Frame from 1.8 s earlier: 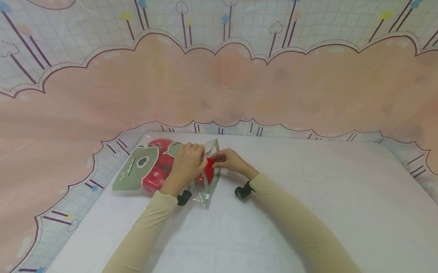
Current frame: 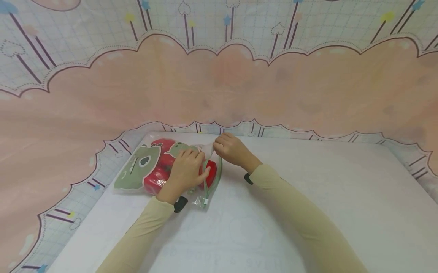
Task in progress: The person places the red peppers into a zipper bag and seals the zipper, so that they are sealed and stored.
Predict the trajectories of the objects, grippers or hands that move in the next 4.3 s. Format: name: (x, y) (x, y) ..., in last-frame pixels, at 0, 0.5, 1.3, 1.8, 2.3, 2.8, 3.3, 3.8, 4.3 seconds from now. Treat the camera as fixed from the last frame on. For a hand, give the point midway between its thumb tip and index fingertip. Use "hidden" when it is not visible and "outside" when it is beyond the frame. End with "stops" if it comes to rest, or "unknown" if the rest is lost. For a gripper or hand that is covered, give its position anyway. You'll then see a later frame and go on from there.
red pepper: (208, 171) (208, 171) (207, 167) (209, 169) (207, 170) (204, 168) (203, 164) stops
left hand: (201, 164) (205, 165) (210, 195) (210, 196) (210, 197) (208, 197) (203, 190) (206, 187) (207, 186)
right hand: (210, 147) (210, 143) (219, 142) (224, 156) (214, 172) (214, 177) (205, 189) (207, 186) (210, 180)

